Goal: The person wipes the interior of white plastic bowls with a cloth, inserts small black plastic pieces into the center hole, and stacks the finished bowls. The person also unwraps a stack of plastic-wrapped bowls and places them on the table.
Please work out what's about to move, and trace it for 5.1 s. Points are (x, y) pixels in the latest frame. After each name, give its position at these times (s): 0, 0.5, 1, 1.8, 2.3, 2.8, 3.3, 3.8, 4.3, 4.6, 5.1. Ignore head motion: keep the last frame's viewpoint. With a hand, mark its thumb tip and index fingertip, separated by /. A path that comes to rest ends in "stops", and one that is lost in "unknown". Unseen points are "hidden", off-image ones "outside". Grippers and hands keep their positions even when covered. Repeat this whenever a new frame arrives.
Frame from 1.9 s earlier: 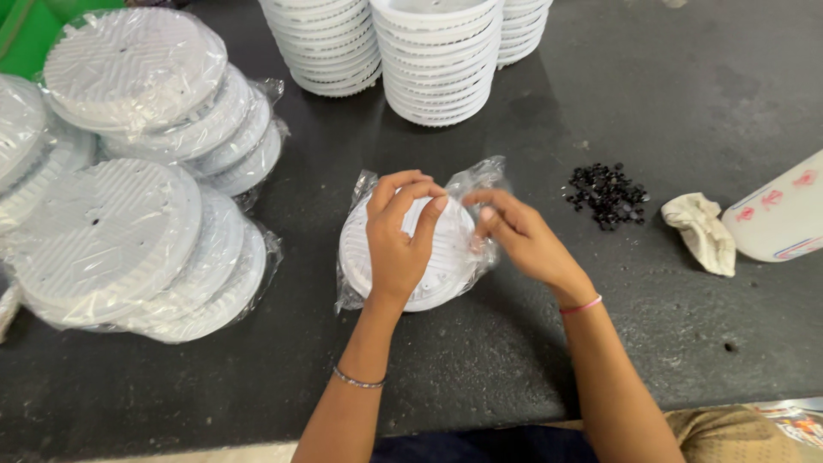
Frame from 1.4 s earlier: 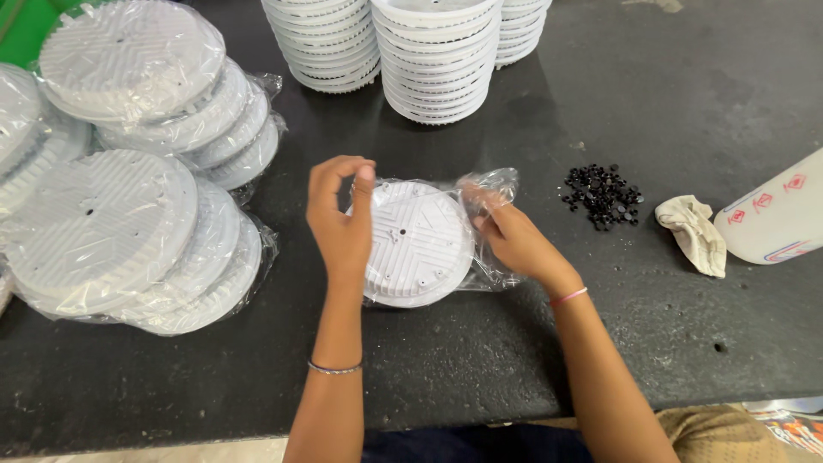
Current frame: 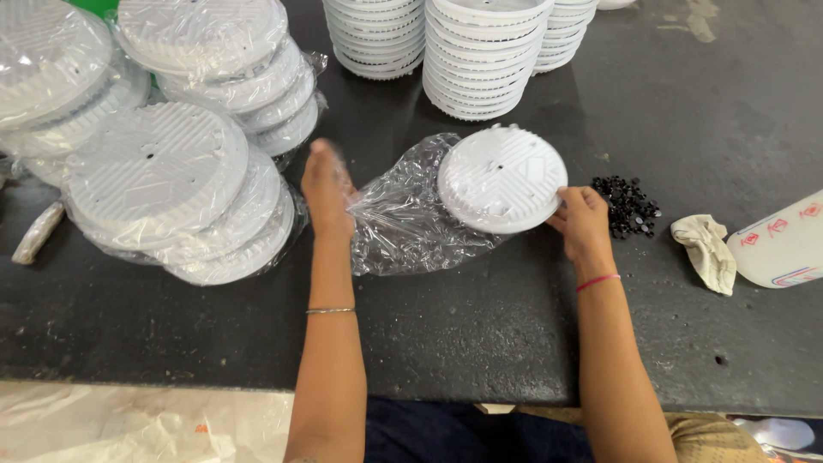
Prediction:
white ribbed plastic bowl: (502, 179) (515, 175) (517, 173) (496, 173) (500, 174) (508, 175) (512, 176) (471, 187) (463, 185) (463, 186) (403, 175)
clear plastic bag: (409, 212) (415, 263) (116, 430) hidden hidden hidden hidden hidden hidden hidden hidden
left hand: (326, 141)/(339, 157) (402, 278)/(414, 242) (118, 453)/(106, 450) (300, 339)/(286, 332) (326, 364)/(316, 358) (413, 438)/(410, 434) (448, 160)/(447, 146) (406, 190)/(408, 171) (394, 186)/(404, 183) (400, 182)/(406, 181) (340, 171)/(350, 169)
right hand: (563, 188)/(561, 192) (573, 187)/(570, 187) (582, 185)/(575, 179) (561, 192)/(559, 197) (562, 192)/(559, 196) (559, 196)/(559, 200) (572, 192)/(565, 183) (535, 197)/(527, 185) (537, 195)/(524, 193) (535, 197)/(524, 193) (547, 194)/(542, 188)

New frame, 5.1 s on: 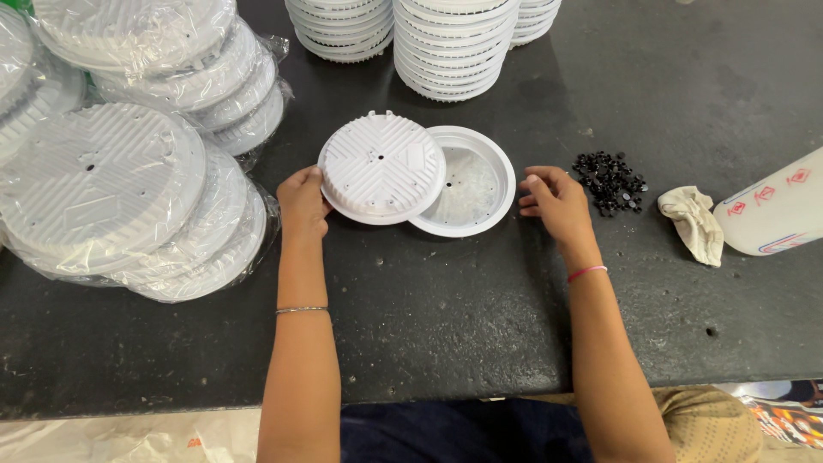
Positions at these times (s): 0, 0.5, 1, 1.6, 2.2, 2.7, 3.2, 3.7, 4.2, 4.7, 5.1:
white ribbed plastic bowl: (382, 167) (361, 130) (391, 143) (464, 139) (464, 181) (460, 181) (410, 148) (395, 139) (447, 173) (470, 230) (481, 238)
white ribbed plastic bowl: (460, 181) (453, 181) (457, 195) (457, 195) hidden hidden (472, 199) (458, 188) (352, 147) stops
left hand: (315, 166)/(326, 164) (307, 165)/(317, 151) (320, 159)/(333, 153) (382, 149)/(393, 133) (350, 145)/(408, 126) (359, 145)/(406, 124) (299, 143)/(355, 125) (281, 143)/(337, 119) (345, 142)/(396, 135) (405, 160)/(449, 165) (394, 153)/(448, 173)
right hand: (533, 178)/(527, 171) (504, 186)/(506, 187) (519, 170)/(522, 165) (568, 152)/(521, 132) (590, 153)/(529, 126) (576, 150)/(528, 130) (510, 203)/(516, 206) (493, 188)/(502, 179) (521, 170)/(504, 168) (542, 156)/(503, 169) (513, 182)/(502, 185)

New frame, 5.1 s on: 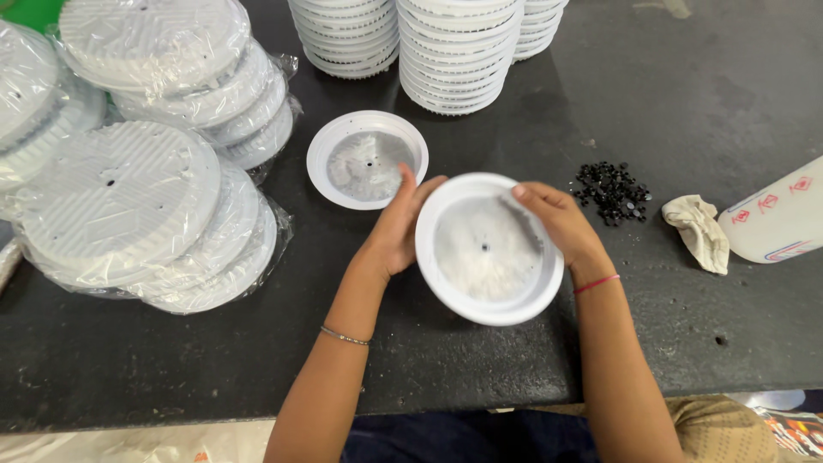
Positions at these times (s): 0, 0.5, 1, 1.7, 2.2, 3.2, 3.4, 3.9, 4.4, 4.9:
white ribbed plastic bowl: (489, 248) (473, 200) (460, 257) (462, 249) (469, 244) (466, 242) (468, 241) (471, 241) (475, 258) (475, 258)
off-white cloth: (698, 229) (698, 229) (679, 214) outside outside outside outside (550, 190) (545, 255) (536, 243)
white bottle with red markings: (781, 215) (781, 215) (781, 215) outside (809, 183) (796, 215) (779, 209) stops
left hand: (402, 165)/(455, 184) (424, 180)/(425, 163) (426, 194)/(446, 199) (423, 189)/(435, 197) (423, 178)/(448, 186) (434, 193)/(442, 186) (436, 191)/(445, 183) (450, 203)/(450, 182) (443, 202)/(455, 201) (443, 202)/(453, 201)
right hand: (519, 192)/(508, 196) (524, 233)/(534, 206) (674, 217)/(674, 195) outside outside outside outside (567, 200)/(553, 178) (561, 279)/(543, 263) (557, 265)/(538, 251)

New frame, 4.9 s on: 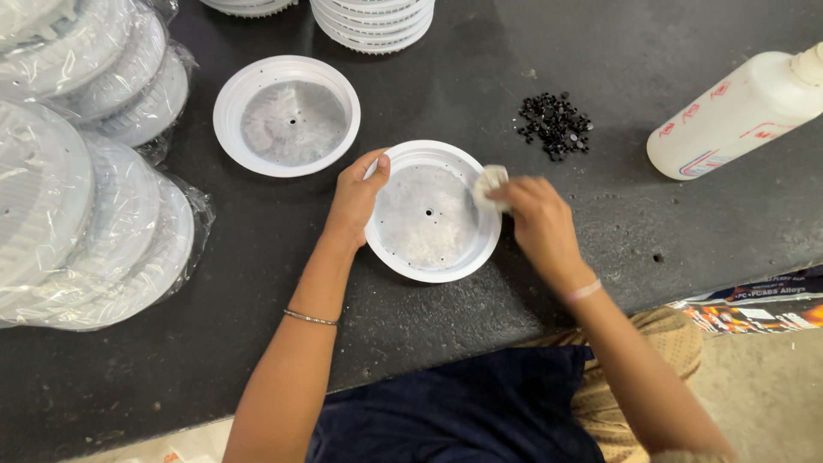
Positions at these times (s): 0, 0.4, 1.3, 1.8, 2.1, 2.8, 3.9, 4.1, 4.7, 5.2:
white ribbed plastic bowl: (431, 211) (430, 211) (431, 211) (434, 210) (435, 202) (431, 192) stops
off-white cloth: (490, 188) (487, 181) (491, 199) (467, 151) (394, 143) (410, 255) (464, 248) (479, 210) (490, 183) (491, 205)
left hand: (388, 155)/(399, 153) (388, 158)/(397, 155) (387, 155)/(398, 152) (384, 148)/(401, 158) (345, 132)/(402, 143) (356, 130)/(406, 140) (388, 153)/(390, 143) stops
right hand: (513, 207)/(493, 196) (510, 199)/(489, 188) (509, 215)/(492, 207) (488, 165)/(466, 151) (419, 157)/(396, 140) (453, 278)/(405, 259) (485, 269)/(466, 248) (503, 221)/(484, 204) (513, 198)/(493, 183) (513, 225)/(489, 210)

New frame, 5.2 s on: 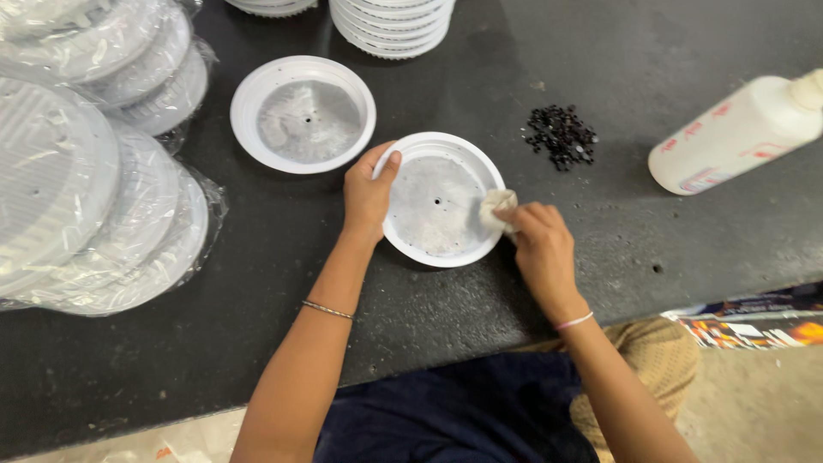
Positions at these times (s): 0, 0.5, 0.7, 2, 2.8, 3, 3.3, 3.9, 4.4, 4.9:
white ribbed plastic bowl: (438, 199) (438, 199) (438, 199) (439, 200) (440, 200) (438, 200) (437, 200) (438, 201) (421, 157) (426, 150)
off-white cloth: (499, 210) (543, 237) (540, 236) (492, 162) (498, 180) (491, 164) (498, 196) (638, 161) (639, 177) (639, 177)
left hand: (399, 153)/(399, 145) (391, 149)/(397, 148) (385, 145)/(400, 151) (398, 154)/(401, 146) (397, 153)/(399, 146) (395, 153)/(398, 147) (393, 154)/(396, 147) (376, 142)/(399, 146) (345, 126)/(362, 109) (341, 125)/(367, 103)
right hand: (520, 230)/(498, 214) (553, 232)/(540, 219) (552, 231)/(538, 218) (508, 179)/(496, 167) (511, 199)/(498, 187) (508, 185)/(495, 172) (510, 217)/(500, 204) (644, 179)/(646, 156) (517, 123)/(471, 135) (528, 132)/(466, 141)

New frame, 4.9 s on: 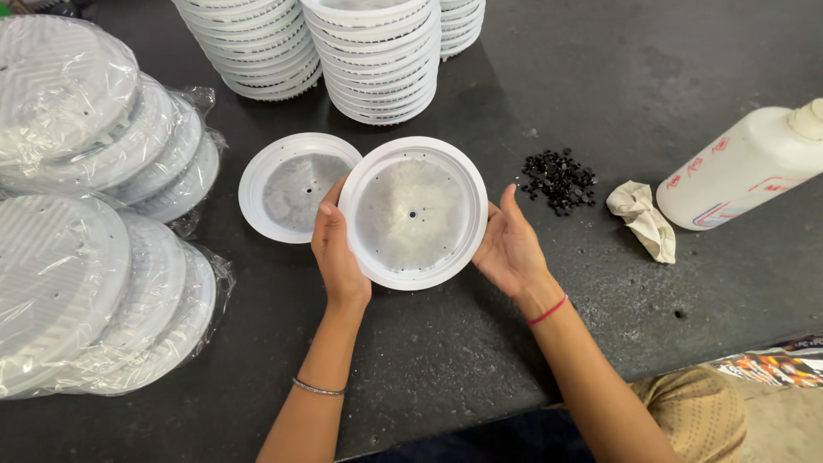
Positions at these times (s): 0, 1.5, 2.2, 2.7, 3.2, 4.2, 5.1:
white ribbed plastic bowl: (413, 213) (419, 254) (421, 254) stops
small black plastic plug: hidden hidden (533, 208) (530, 216) (529, 212) (437, 241) (436, 240)
left hand: (324, 204)/(352, 177) (335, 199)/(379, 194) (336, 199)/(381, 193) (337, 199)/(381, 193) (338, 199)/(381, 193) (342, 197)/(387, 187) (342, 196)/(386, 187)
right hand: (515, 186)/(455, 198) (537, 189)/(541, 179) (536, 207)/(539, 199) (545, 215)/(545, 202) (532, 218)/(532, 204) (444, 251)/(434, 233) (442, 250)/(435, 229)

